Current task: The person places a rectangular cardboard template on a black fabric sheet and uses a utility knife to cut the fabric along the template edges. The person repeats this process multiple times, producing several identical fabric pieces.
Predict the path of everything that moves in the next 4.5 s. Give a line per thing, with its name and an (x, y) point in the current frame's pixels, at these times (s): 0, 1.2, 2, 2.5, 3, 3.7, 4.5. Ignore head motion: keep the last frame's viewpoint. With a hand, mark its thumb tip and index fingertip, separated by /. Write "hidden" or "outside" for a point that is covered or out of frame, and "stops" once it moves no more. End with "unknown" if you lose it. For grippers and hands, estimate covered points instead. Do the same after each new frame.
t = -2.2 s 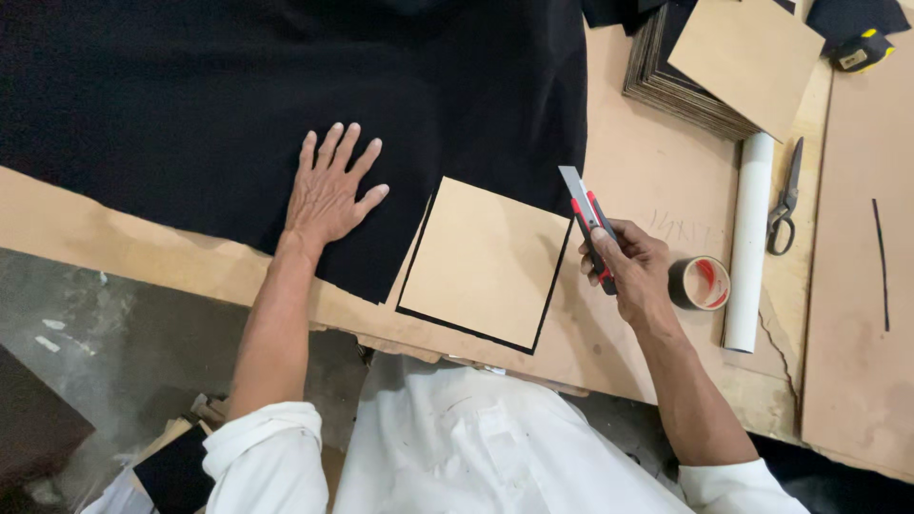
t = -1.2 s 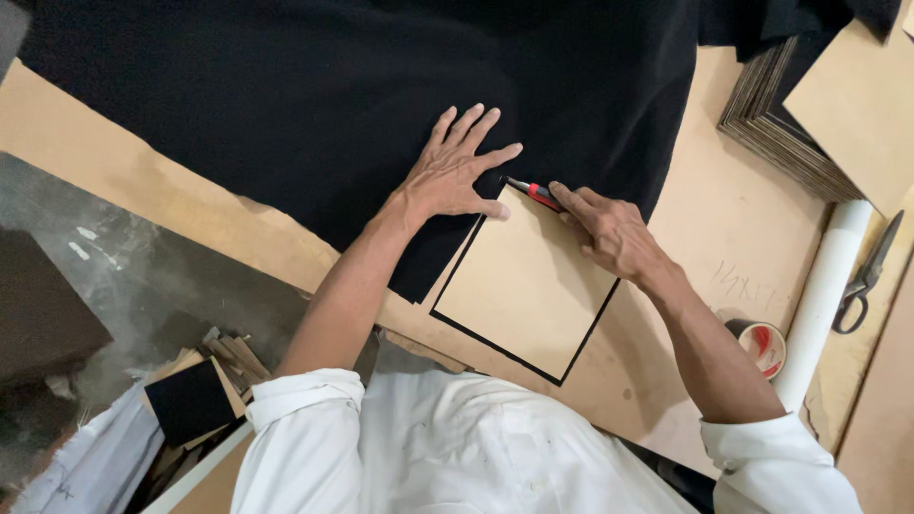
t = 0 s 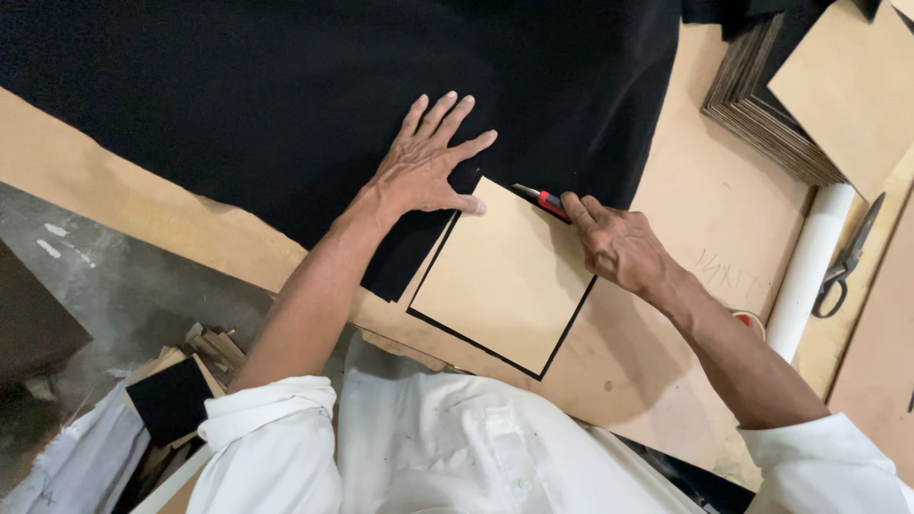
red and grey utility knife: (554, 204) (686, 277) (743, 267) stops
square cardboard template: (503, 276) (503, 276) (522, 279) (525, 281) (526, 281) (533, 282) (533, 275)
large black fabric sheet: (328, 107) (328, 107) (392, 42) (344, 7) (323, 5) (359, 10) (359, 10)
left hand: (488, 215)/(493, 135) (485, 209)/(492, 130) (592, 173)/(625, 143) (598, 97)/(600, 87) (498, 140)/(508, 129) (459, 350)/(472, 289) (474, 313)/(491, 275)
right hand: (588, 228)/(568, 189) (708, 303)/(704, 268) (522, 357)/(568, 319) (504, 364)/(548, 316) (503, 363)/(548, 316) (572, 349)/(598, 343) (578, 330)/(612, 317)

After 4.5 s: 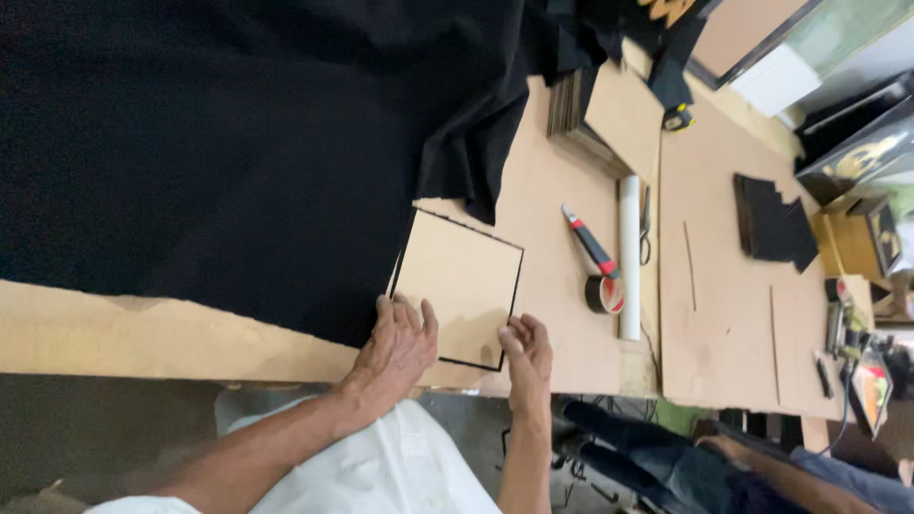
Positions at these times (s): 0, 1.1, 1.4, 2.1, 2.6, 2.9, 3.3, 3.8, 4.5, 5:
square cardboard template: (457, 288) (467, 292) (444, 284) (395, 288) (424, 280) (442, 311) (458, 311) (488, 316) stops
large black fabric sheet: (243, 150) (243, 150) (243, 150) (243, 150) (243, 150) (243, 150) (243, 150) (243, 150) (239, 89) (256, 55)
black fabric square: (460, 291) (460, 291) (477, 305) (625, 213) outside (597, 29) hidden hidden hidden hidden
left hand: (418, 336)/(423, 298) (418, 349)/(417, 299) (399, 344)/(399, 304) (383, 322)/(378, 294) (375, 304)/(371, 284) (375, 351)/(368, 327) (413, 380)/(404, 319) (131, 154)/(80, 112) (224, 7)/outside outside
right hand: (503, 323)/(521, 306) (535, 333)/(530, 317) (487, 297)/(524, 284) (660, 211)/(665, 213) (576, 4)/outside (562, 103)/(578, 76) (507, 312)/(507, 303) (537, 245)/(552, 234) (502, 128)/(511, 122) (551, 151)/(568, 139)

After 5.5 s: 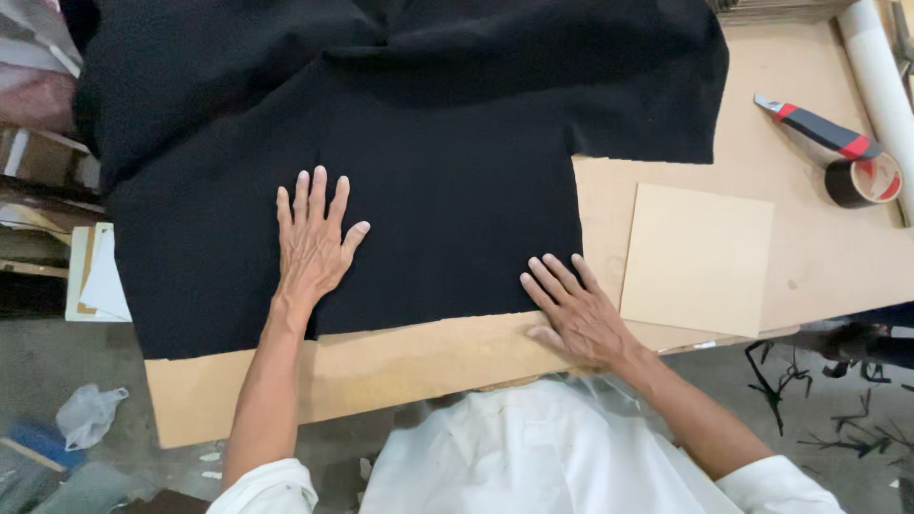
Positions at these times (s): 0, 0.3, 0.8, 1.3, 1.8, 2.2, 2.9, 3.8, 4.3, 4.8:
square cardboard template: (697, 260) (697, 260) (696, 259) (696, 255) (682, 264) (509, 238) (525, 238) stops
left hand: (365, 224)/(341, 178) (340, 228)/(312, 180) (632, 272)/(620, 239) (661, 289)/(639, 246) (583, 291)/(594, 247) (438, 281)/(433, 236) (453, 278)/(450, 234) (449, 279)/(443, 236) (449, 279)/(446, 236) (455, 268)/(439, 236)
right hand: (526, 328)/(527, 271) (545, 330)/(546, 272) (731, 327)/(777, 310) (725, 319)/(751, 300) (745, 333)/(760, 309) (588, 295)/(589, 259) (608, 291)/(598, 262) (601, 298)/(594, 263) (603, 297)/(595, 264) (607, 294)/(604, 262)

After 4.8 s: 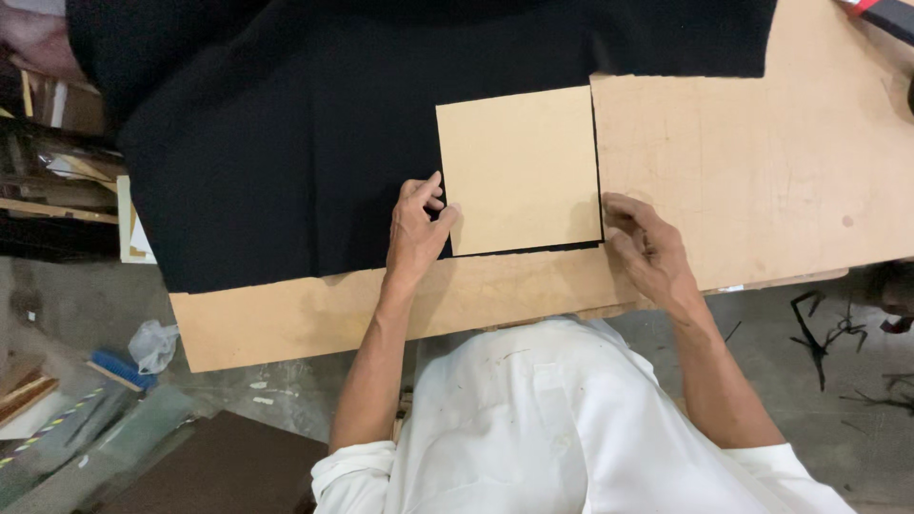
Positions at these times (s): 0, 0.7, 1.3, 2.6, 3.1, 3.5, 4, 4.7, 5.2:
red and grey utility knife: (885, 14) (879, 14) (703, 82) (477, 145) (482, 147) (481, 168) (480, 233) (585, 310) (655, 154)
large black fabric sheet: (357, 114) (357, 114) (357, 114) (357, 114) (357, 114) (357, 114) (357, 114) (357, 114) (314, 90)
left hand: (454, 208)/(437, 174) (396, 211)/(384, 184) (427, 180)/(411, 100) (437, 198)/(446, 82) (436, 196)/(445, 81) unknown
right hand: (618, 233)/(615, 198) (904, 54)/outside (694, 113)/(697, 101) (478, 181)/(476, 131) (480, 185)/(485, 135) (481, 219)/(484, 163) (473, 278)/(484, 236) (560, 338)/(589, 305) (655, 185)/(657, 143)

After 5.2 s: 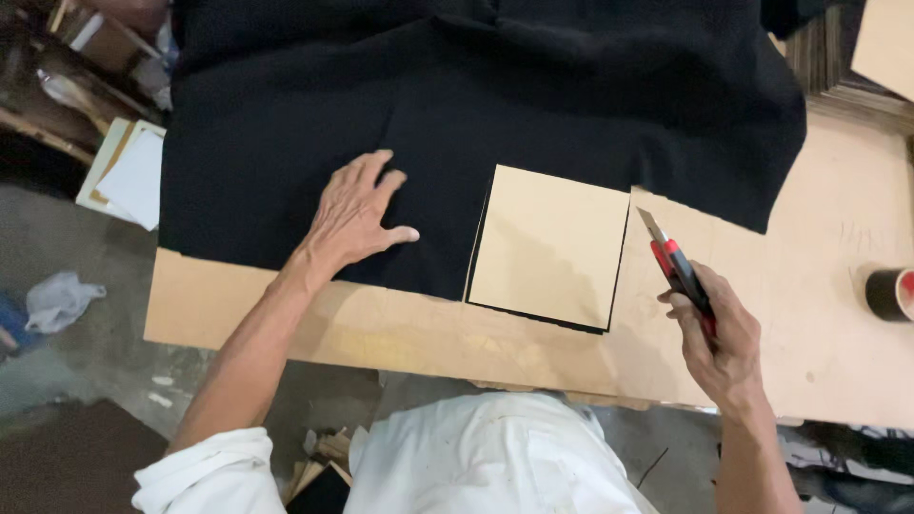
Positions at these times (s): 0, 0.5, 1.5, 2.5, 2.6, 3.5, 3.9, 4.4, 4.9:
red and grey utility knife: (677, 271) (629, 204) (529, 165) (554, 177) (566, 179) (650, 201) (669, 208) (753, 250) (753, 250)
large black fabric sheet: (436, 121) (448, 104) (461, 119) stops
left hand: (413, 237)/(393, 179) (344, 189)/(326, 182) (503, 209)/(492, 126) (497, 211)/(487, 126) (497, 211)/(487, 125) (488, 211)/(478, 127) (489, 210)/(479, 126) (497, 200)/(472, 118) (502, 312)/(465, 269)
right hand: (674, 296)/(686, 262) (640, 229)/(636, 190) (554, 179)/(538, 151) (597, 196)/(568, 164) (600, 195)/(578, 166) (695, 222)/(665, 188) (717, 232)/(692, 201) (675, 303)/(685, 269) (607, 317)/(616, 301)

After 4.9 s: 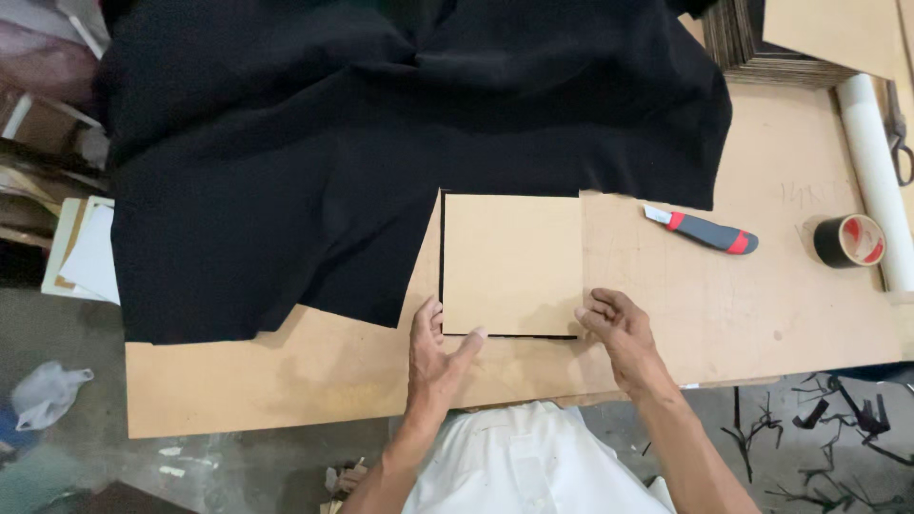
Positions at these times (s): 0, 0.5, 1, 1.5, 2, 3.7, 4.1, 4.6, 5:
red and grey utility knife: (701, 230) (701, 230) hidden hidden hidden (711, 391) (634, 272) (564, 213) (533, 201)
square cardboard template: (511, 266) (545, 304) (710, 240) (674, 241) stops
black fabric square: (508, 266) (506, 214) (512, 280) (514, 287) (530, 295) (530, 282) (520, 280) (516, 287) (518, 290)
left hand: (480, 333)/(436, 296) (465, 335)/(458, 327) (475, 344)/(476, 340) (503, 362)/(492, 348) (515, 246)/(483, 222) (499, 208)/(491, 176) (505, 233)/(503, 191) (509, 220)/(499, 178) (513, 232)/(497, 171)
right hand: (582, 314)/(589, 294) (626, 340)/(628, 318) (734, 308)/(754, 295) (644, 316)/(684, 299) (712, 299)/(746, 296) (696, 408)/(701, 392) (642, 296)/(643, 265) (579, 223)/(600, 216) (555, 211)/(572, 204)

